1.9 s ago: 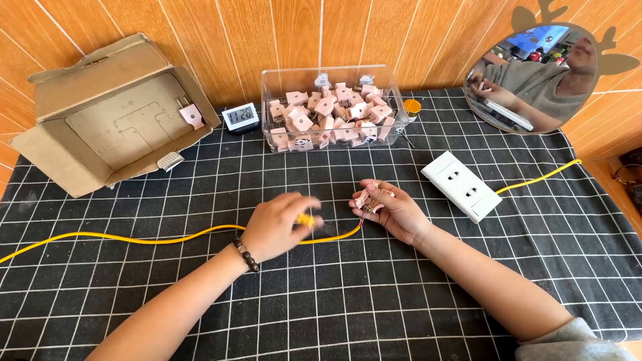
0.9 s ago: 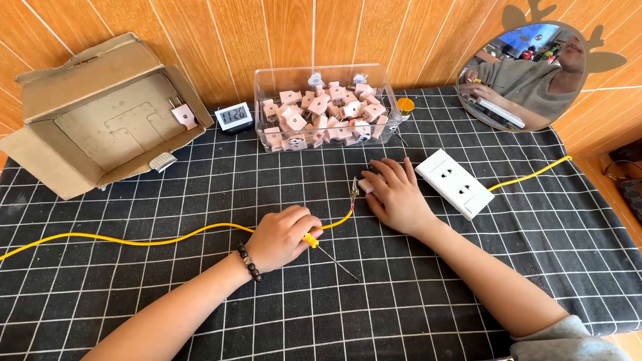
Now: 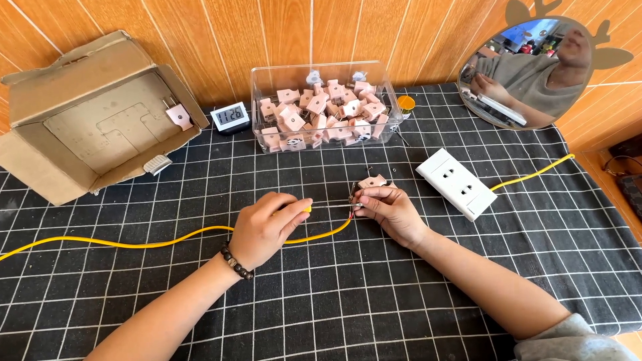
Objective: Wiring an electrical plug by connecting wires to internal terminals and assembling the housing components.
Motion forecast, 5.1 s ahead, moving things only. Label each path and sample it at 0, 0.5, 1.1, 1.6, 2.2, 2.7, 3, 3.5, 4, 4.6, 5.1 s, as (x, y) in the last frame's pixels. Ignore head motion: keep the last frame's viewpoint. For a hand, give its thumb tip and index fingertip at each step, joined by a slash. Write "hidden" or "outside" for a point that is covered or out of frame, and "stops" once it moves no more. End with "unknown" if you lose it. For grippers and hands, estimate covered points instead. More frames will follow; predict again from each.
yellow-handled screwdriver: (306, 209) (309, 207) (303, 209) (319, 248) (321, 252) (304, 207) (304, 209) (305, 210) (304, 213) (289, 202) (323, 274)
yellow cable with stripped end: (177, 241) (177, 239) (174, 239) (173, 241) (173, 245) (174, 243) (174, 243) (174, 243) (174, 243) (161, 223) (159, 195)
metal plug prong: (353, 200) (354, 199) (353, 198) (353, 199) (332, 210) stops
metal plug prong: hidden hidden hidden (363, 191) (357, 206) (357, 205) (357, 205) (355, 205) (355, 205) (375, 186) (340, 262)
left hand: (304, 213)/(310, 203) (297, 215)/(315, 210) (296, 202)/(297, 202) (314, 246)/(315, 237) (316, 249)/(320, 236) (301, 211)/(308, 203) (302, 214)/(306, 205) (306, 213)/(311, 200) (298, 204)/(304, 203) (289, 204)/(287, 195) (327, 257)/(335, 253)
right hand: (362, 198)/(358, 195) (361, 196)/(357, 195) (357, 198)/(355, 196) (362, 190)/(358, 190) (360, 197)/(352, 194) (361, 195)/(357, 195) (360, 197)/(357, 196) (359, 198)/(358, 197) (358, 198)/(357, 197) (381, 179)/(376, 181) (340, 259)/(334, 253)

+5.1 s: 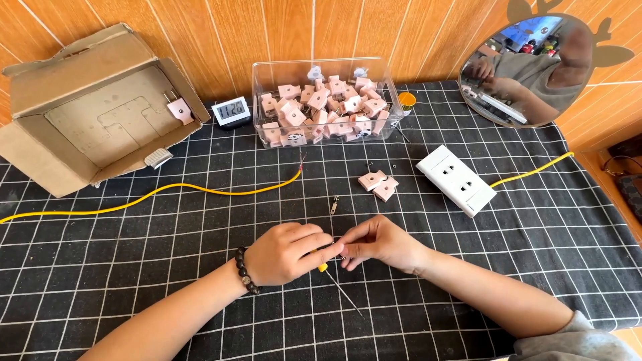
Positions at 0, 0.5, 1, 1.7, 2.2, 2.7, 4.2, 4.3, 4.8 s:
yellow-handled screwdriver: (325, 270) (319, 252) (309, 236) (324, 258) (322, 258) (318, 232) (318, 210) (319, 214) (319, 217)
pink plug base half: (386, 189) (384, 191) (373, 203) (348, 249) (348, 245) (350, 233) (368, 197) stops
metal plug prong: (341, 258) (336, 244) (331, 228) (341, 244) (341, 241) (339, 226) (355, 187) stops
left hand: (329, 253)/(337, 249) (322, 239)/(326, 236) (319, 228)/(326, 226) (330, 245)/(335, 246) (327, 243)/(332, 244) (323, 234)/(326, 221) (310, 217)/(319, 212) (316, 224)/(320, 210) (322, 227)/(321, 207)
right hand: (341, 255)/(335, 249) (395, 204)/(380, 189) (385, 196)/(356, 199) (343, 258)/(331, 253) (343, 255)/(330, 243) (346, 238)/(335, 228) (364, 201)/(362, 186) (363, 202)/(361, 188) (361, 205)/(358, 191)

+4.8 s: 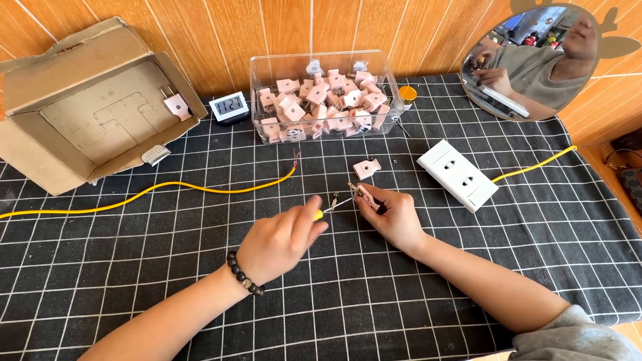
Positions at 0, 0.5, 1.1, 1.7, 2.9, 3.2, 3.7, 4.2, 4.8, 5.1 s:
yellow-handled screwdriver: (319, 214) (325, 214) (322, 207) (323, 220) (319, 222) (324, 241) (324, 242) (301, 182) (315, 209) (321, 209)
pink plug base half: (366, 197) (364, 200) (366, 193) (359, 196) (351, 207) (344, 223) (342, 228) (360, 192) stops
metal plug prong: (334, 202) (334, 202) (334, 202) hidden (332, 215) (334, 224) (333, 225) (349, 184) stops
metal plug prong: (353, 188) (351, 189) (353, 184) (350, 184) (344, 193) (332, 211) (333, 216) (356, 179) stops
left hand: (321, 224)/(321, 204) (322, 225)/(330, 222) (313, 213)/(324, 206) (326, 224)/(330, 212) (310, 219)/(318, 216) (321, 226)/(326, 222) (316, 224)/(326, 222) (304, 198)/(295, 174) (314, 213)/(314, 209) (316, 221)/(323, 217)
right hand: (361, 201)/(359, 187) (359, 203)/(356, 190) (358, 197)/(357, 187) (357, 190)/(342, 196) (350, 204)/(341, 212) (342, 221)/(333, 226) (340, 232)/(332, 229) (356, 194)/(351, 189) (357, 192)/(356, 185) (357, 196)/(356, 188)

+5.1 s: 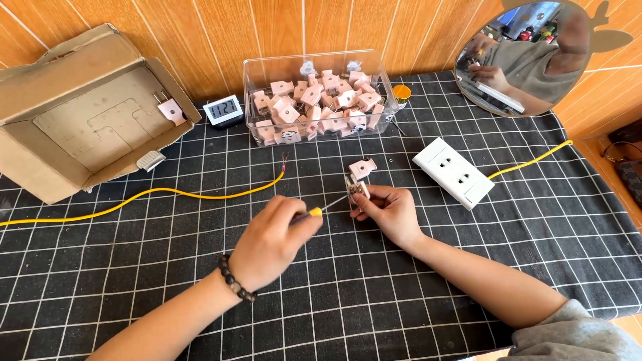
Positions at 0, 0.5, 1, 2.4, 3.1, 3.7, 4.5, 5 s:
yellow-handled screwdriver: (316, 212) (315, 217) (320, 215) (286, 199) stops
pink plug base half: (358, 193) (356, 197) (356, 197) (347, 215) (340, 216) (340, 218) (347, 184) (346, 205)
pink plug cover half: (362, 168) (362, 168) (362, 168) (324, 216) (332, 217) (337, 218) (346, 184) (346, 204)
metal plug prong: (349, 185) (346, 188) (346, 188) (337, 202) (331, 196) (332, 203) hidden hidden
metal plug prong: (354, 179) (350, 184) (350, 184) (347, 199) (340, 195) (341, 202) hidden hidden
left hand: (312, 223)/(319, 219) (313, 227)/(313, 215) (314, 228)/(320, 214) (326, 240)/(317, 217) (330, 234)/(330, 212) (333, 239)/(338, 215) (316, 215)/(315, 183) (303, 208)/(311, 185)
right hand: (354, 197)/(352, 189) (351, 201)/(349, 192) (351, 203)/(349, 194) (347, 214)/(338, 214) (349, 206)/(331, 209) (334, 225)/(329, 215) (350, 189)/(349, 160) (350, 211)/(338, 194)

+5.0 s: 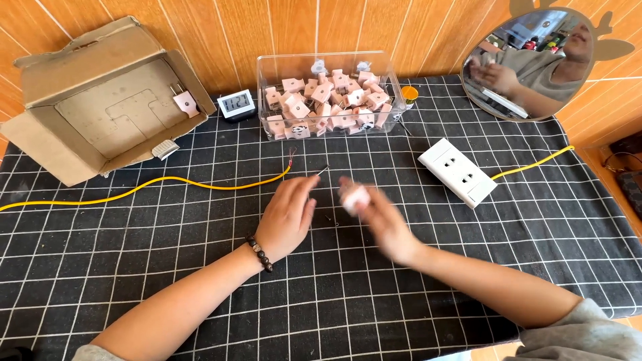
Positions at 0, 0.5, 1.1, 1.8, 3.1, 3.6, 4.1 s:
yellow-handled screwdriver: (319, 172) (319, 172) (319, 172) (319, 172) (319, 172) (319, 172) (300, 188)
pink plug base half: (354, 198) (350, 187) (334, 201) (331, 205) (336, 216) (331, 206) (357, 173)
pink plug cover half: (353, 198) (349, 188) (332, 203) (328, 205) (334, 218) (329, 208) (357, 175)
small dark screw: (329, 219) (331, 225) (332, 203) hidden hidden hidden (358, 174)
left hand: (312, 199)/(320, 178) (326, 227)/(326, 226) (331, 209)/(333, 207) (326, 208)/(316, 173) (332, 219)/(321, 179) (328, 212)/(314, 173) (286, 205)/(296, 172)
right hand: (358, 203)/(346, 187) (353, 185)/(341, 183) (329, 212)/(321, 194) (332, 220)/(327, 192) (339, 209)/(334, 211) (332, 224)/(328, 207) (359, 179)/(353, 172)

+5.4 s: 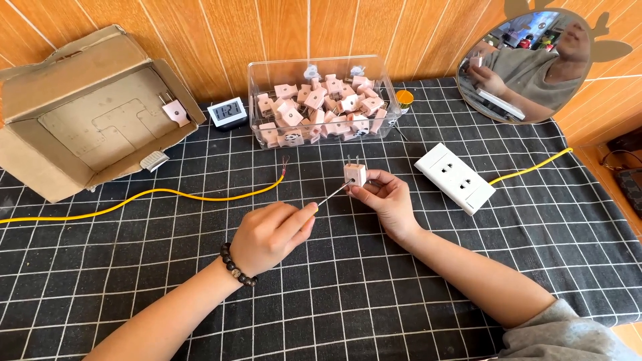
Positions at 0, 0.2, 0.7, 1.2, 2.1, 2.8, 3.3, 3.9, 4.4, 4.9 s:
yellow-handled screwdriver: (315, 207) (315, 204) (311, 208) (315, 210) (313, 207) (308, 207) (312, 209) (312, 220) (306, 210) (298, 216)
pink plug base half: (356, 175) (355, 178) (352, 183) (351, 185) (352, 182) (351, 185) (361, 187) (367, 196) (359, 176) (213, 139)
pink plug cover half: (352, 176) (351, 179) (348, 184) (347, 185) (347, 183) (347, 186) (356, 188) (362, 197) (356, 177) (211, 139)
metal plug prong: (349, 161) (347, 164) (343, 169) (341, 171) (341, 169) (341, 171) (351, 170) (353, 176) hidden hidden
metal plug prong: (357, 160) (354, 163) (349, 168) (347, 169) (347, 167) (347, 169) (357, 169) (359, 175) hidden hidden
left hand: (311, 219)/(320, 209) (313, 219)/(322, 203) (310, 218)/(322, 209) (315, 219)/(320, 212) (315, 218)/(317, 204) (310, 215)/(312, 203) (306, 220)/(316, 205) (309, 227)/(317, 211) (309, 215)/(308, 204) (214, 130)/(216, 126)
right hand: (350, 189)/(354, 176) (350, 192)/(358, 178) (346, 196)/(354, 182) (344, 197)/(353, 184) (346, 195)/(354, 184) (345, 196)/(354, 185) (352, 199)/(364, 190) (359, 208)/(379, 197) (354, 190)/(363, 175) (324, 241)/(322, 202)

